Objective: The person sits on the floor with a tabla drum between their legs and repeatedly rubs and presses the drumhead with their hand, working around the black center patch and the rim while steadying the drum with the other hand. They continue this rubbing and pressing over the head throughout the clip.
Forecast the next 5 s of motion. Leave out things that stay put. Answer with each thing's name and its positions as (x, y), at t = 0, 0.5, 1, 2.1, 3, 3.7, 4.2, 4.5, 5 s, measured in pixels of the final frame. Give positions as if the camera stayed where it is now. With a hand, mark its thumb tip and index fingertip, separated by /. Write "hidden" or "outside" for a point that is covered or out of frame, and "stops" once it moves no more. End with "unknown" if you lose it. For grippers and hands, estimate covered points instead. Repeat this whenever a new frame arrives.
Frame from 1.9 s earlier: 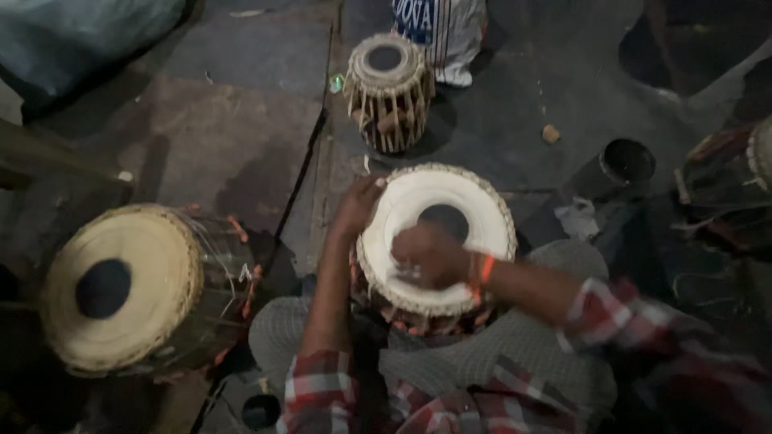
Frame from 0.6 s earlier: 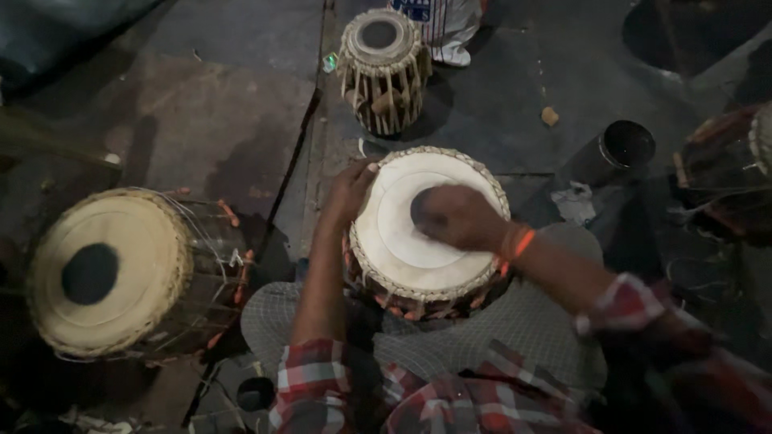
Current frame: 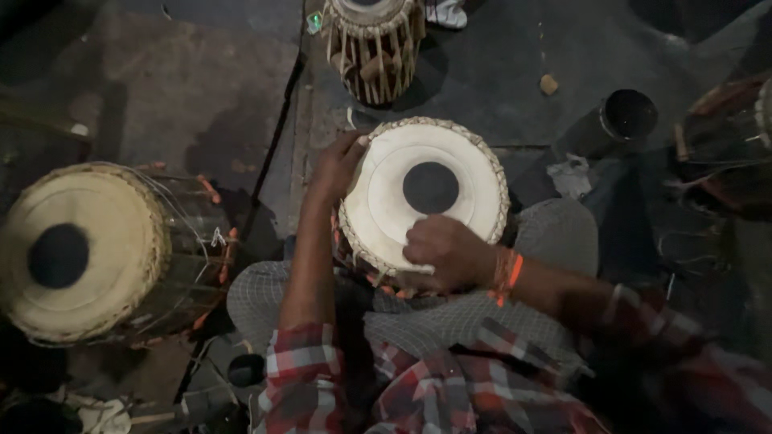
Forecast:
small white rubbing stone: (444, 171) (459, 147) (421, 222) hidden hidden hidden hidden (429, 152) hidden
right hand: (410, 263)/(421, 251) (406, 236)/(413, 229) (405, 220)/(410, 212) (407, 151)/(431, 147) (396, 189)/(409, 181) (400, 182)/(413, 170) (403, 193)/(413, 179) (406, 162)/(423, 153) (403, 177)/(413, 164)

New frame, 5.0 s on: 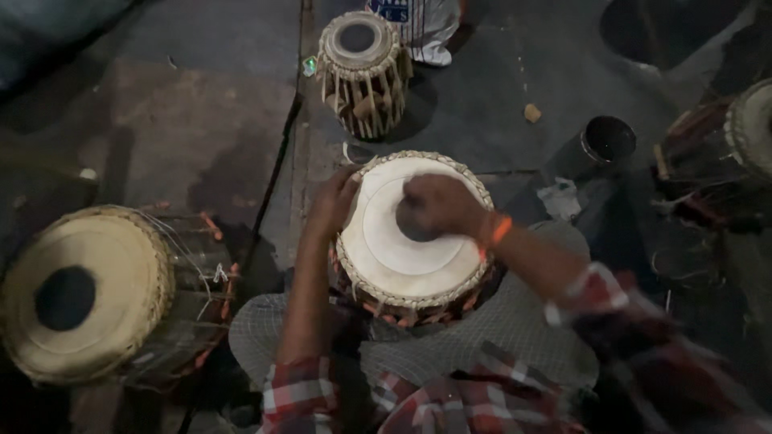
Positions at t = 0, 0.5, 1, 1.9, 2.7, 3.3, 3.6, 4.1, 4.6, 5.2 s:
small white rubbing stone: hidden hidden hidden (421, 277) (388, 227) (375, 271) (379, 162) (378, 161) (381, 158) (380, 201)
right hand: (402, 211)/(411, 198) (399, 224)/(412, 210) (399, 233)/(411, 214) (408, 272)/(410, 250) (389, 242)/(389, 216) (387, 283)/(366, 257) (357, 177)/(362, 151) (358, 175)/(359, 148) (358, 172)/(371, 154) (372, 216)/(382, 198)

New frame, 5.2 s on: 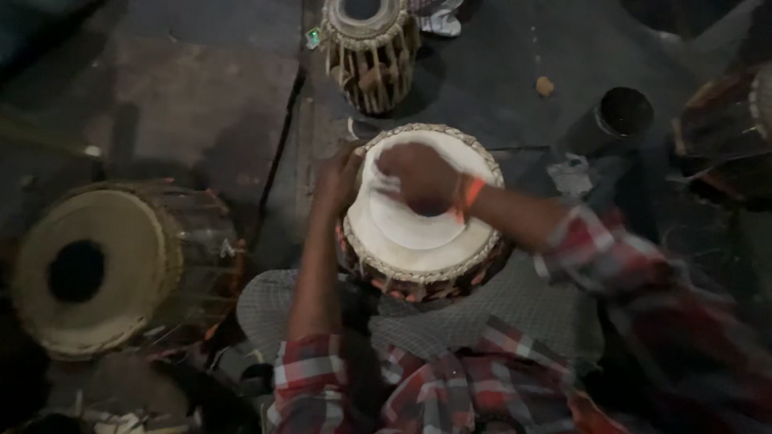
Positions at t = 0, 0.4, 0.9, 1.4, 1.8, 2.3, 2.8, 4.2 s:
small white rubbing stone: (387, 183) (431, 135) (444, 150) (435, 142) (425, 186) (413, 241) (417, 259) (430, 216)
right hand: (379, 198)/(389, 181) (407, 135)/(423, 131) (420, 160)/(438, 152) (412, 147)/(425, 142) (400, 216)/(407, 208) (402, 243)/(412, 237) (401, 258)/(410, 250) (411, 212)/(423, 203)

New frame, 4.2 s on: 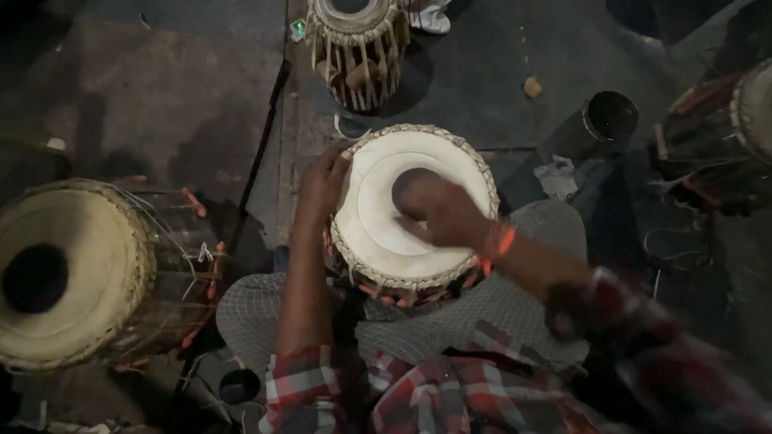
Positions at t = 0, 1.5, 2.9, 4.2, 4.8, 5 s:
small white rubbing stone: (419, 223) (406, 138) (390, 247) hidden (385, 250) (394, 228)
left hand: (345, 157)/(348, 143) (342, 160)/(343, 145) (345, 155)/(344, 144) (573, 433)/(592, 410) (571, 419)/(584, 397) outside/(596, 420)
right hand: (399, 220)/(411, 211) (385, 147)/(397, 144) (374, 251)/(380, 245) (392, 206)/(399, 197) (384, 246)/(390, 234) (390, 146)/(401, 142)

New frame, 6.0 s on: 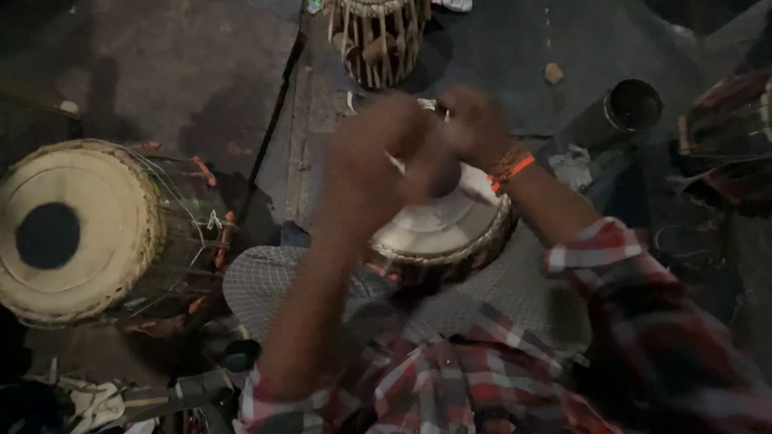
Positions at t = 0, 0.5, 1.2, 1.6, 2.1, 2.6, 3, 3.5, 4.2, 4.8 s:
small white rubbing stone: (445, 115) (453, 128) (419, 250) (400, 228) (382, 222) (380, 233) (383, 170) (383, 186) (409, 202) (431, 131)
left hand: (435, 149)/(423, 136) (365, 127)/(367, 120) (364, 128)/(366, 119) (362, 124)/(362, 115) (364, 123)/(367, 120) (361, 123)/(362, 117) (362, 123)/(361, 116) (362, 123)/(362, 118) (358, 124)/(358, 117) (358, 121)/(355, 114)
right hand: (417, 174)/(424, 164) (424, 138)/(442, 133) (405, 248)/(414, 232) (401, 219)/(400, 208) (379, 234)/(390, 217) (381, 238)/(384, 215) (376, 183)/(386, 162) (381, 195)/(388, 177) (395, 210)/(399, 194) (408, 135)/(423, 125)

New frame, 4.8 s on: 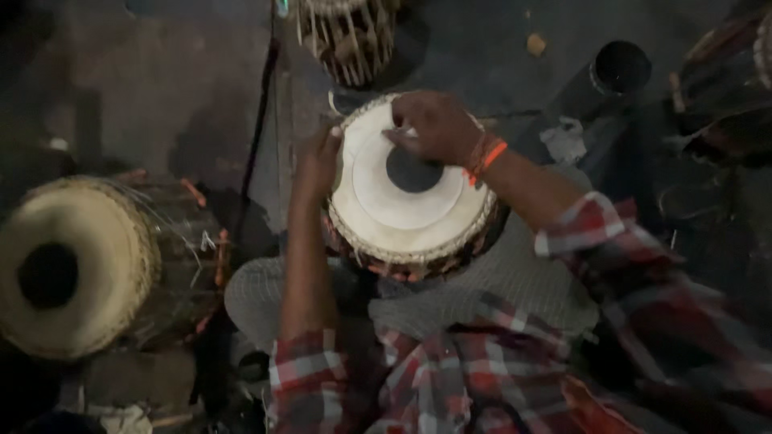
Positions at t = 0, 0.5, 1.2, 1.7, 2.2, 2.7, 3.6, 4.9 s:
small white rubbing stone: (407, 131) (425, 121) (411, 199) (397, 184) (388, 145) (394, 129) (389, 129) (372, 239)
right hand: (385, 139)/(399, 127) (399, 138)/(416, 128) (395, 204)/(411, 189) (388, 189)/(395, 169) (383, 155)/(395, 141) (378, 138)/(392, 126) (373, 129)/(386, 121) (364, 237)/(369, 225)

